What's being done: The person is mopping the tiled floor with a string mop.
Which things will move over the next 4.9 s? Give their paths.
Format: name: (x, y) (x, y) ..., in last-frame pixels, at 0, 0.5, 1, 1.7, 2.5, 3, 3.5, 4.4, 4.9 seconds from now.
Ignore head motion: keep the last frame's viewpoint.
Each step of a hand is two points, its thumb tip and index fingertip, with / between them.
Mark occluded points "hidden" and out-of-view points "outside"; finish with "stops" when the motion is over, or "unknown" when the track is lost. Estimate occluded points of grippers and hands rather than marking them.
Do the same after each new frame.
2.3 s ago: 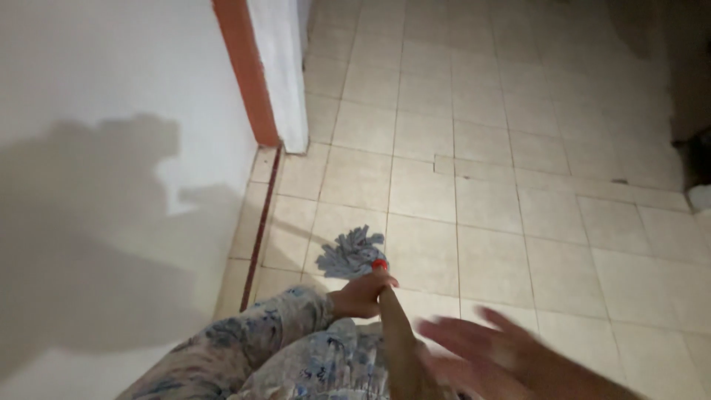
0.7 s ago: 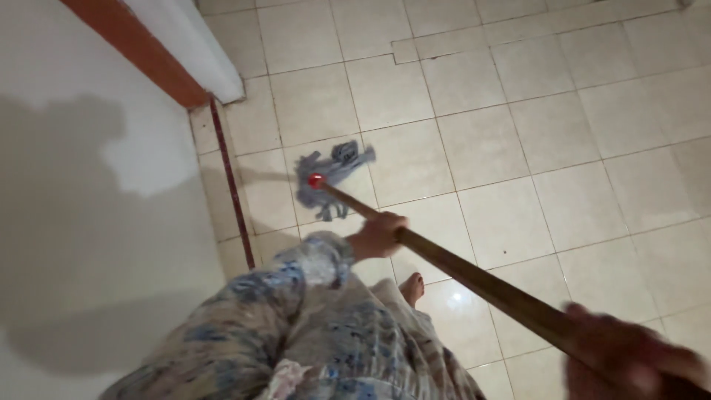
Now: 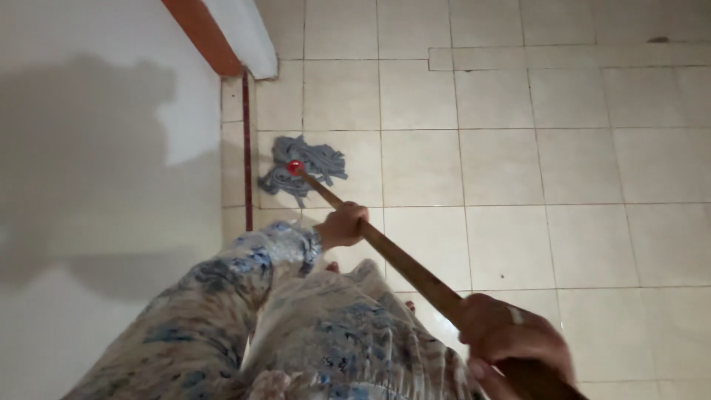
grey string mop with wooden handle: (368, 231) (459, 255) (468, 255) (375, 260) (465, 366) (436, 354) (339, 324) (468, 337) (507, 373)
left hand: (367, 229)/(364, 224) (455, 248)/(456, 244) (452, 254)/(452, 250) (363, 252)/(363, 247) (463, 356)/(467, 344) (433, 354)/(435, 351) (341, 294)/(341, 293) (462, 334)/(472, 327) (504, 372)/(507, 366)
right hand: (467, 362)/(487, 354) outside outside (456, 382)/(475, 383) outside outside outside unknown

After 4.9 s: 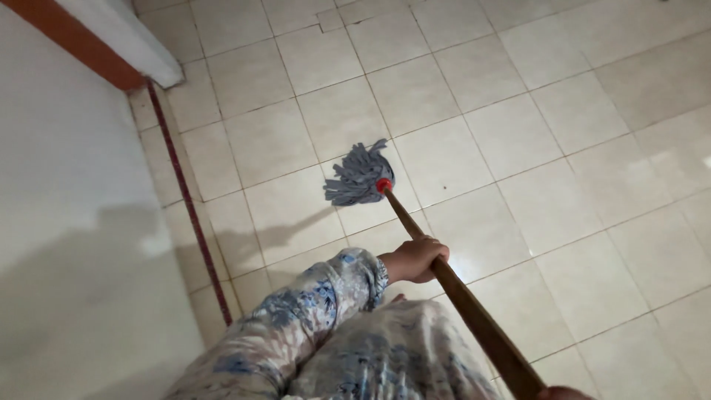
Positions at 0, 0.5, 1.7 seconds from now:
grey string mop with wooden handle: (442, 270) (334, 239) (474, 265)
left hand: (439, 270)/(441, 263) (339, 243)/(338, 240) (458, 257)/(465, 258)

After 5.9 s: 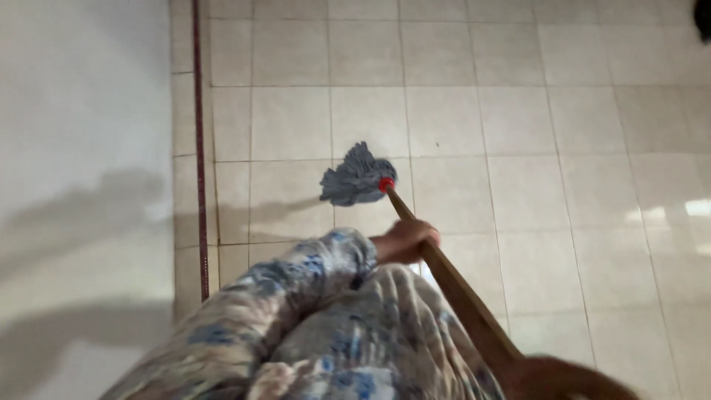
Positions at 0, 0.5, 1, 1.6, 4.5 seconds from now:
grey string mop with wooden handle: (431, 253) (413, 247) (398, 236) (454, 274) (315, 329)
left hand: (432, 248)/(436, 248) (418, 240)/(427, 232) (411, 243)/(417, 229) (434, 270)/(444, 260) (335, 289)/(332, 295)

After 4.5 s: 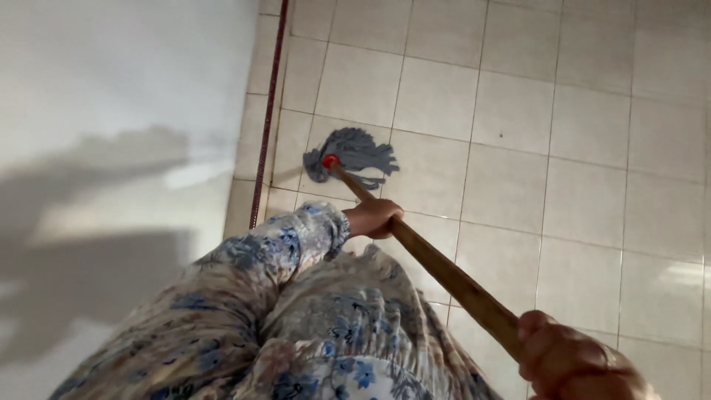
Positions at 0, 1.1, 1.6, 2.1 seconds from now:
grey string mop with wooden handle: (400, 230) (503, 298) (491, 297) (394, 263)
left hand: (397, 223)/(392, 228) (492, 293)/(497, 293) (480, 293)/(486, 292) (388, 253)/(388, 254)

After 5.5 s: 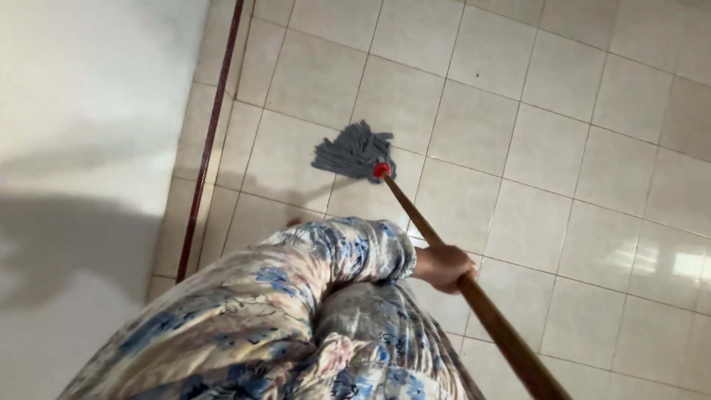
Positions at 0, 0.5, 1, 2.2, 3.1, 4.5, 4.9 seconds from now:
grey string mop with wooden handle: (469, 288) (415, 273) (343, 225) (429, 322) (302, 279) (458, 328) (389, 315)
left hand: (464, 287)/(460, 284) (414, 270)/(406, 269) (339, 223)/(337, 218) (426, 295)/(427, 298) (313, 261)/(314, 251) (448, 305)/(459, 279) (401, 264)/(403, 264)

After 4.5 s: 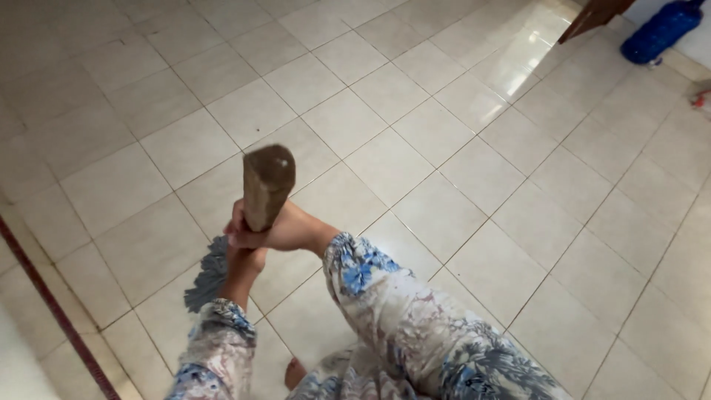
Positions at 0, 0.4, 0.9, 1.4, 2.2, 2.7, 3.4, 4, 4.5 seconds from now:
grey string mop with wooden handle: (251, 224) (234, 278) (238, 269) (309, 227) (231, 298) (235, 317) (390, 280) (372, 343) (253, 369)
left hand: (269, 230)/(259, 210) (248, 253)/(256, 253) (260, 260)/(255, 256) (313, 228)/(312, 226) (246, 299)/(241, 293) (246, 308)/(243, 301) (378, 274)/(379, 267) (367, 334)/(362, 325) (266, 356)/(258, 348)
right hand: (233, 246)/(243, 236) (196, 307)/(210, 301) (214, 299)/(225, 290) (316, 238)/(330, 241) (234, 318)/(254, 311) (244, 338)/(258, 333) (451, 310)/(469, 311) outside/(455, 389) (266, 393)/(277, 384)

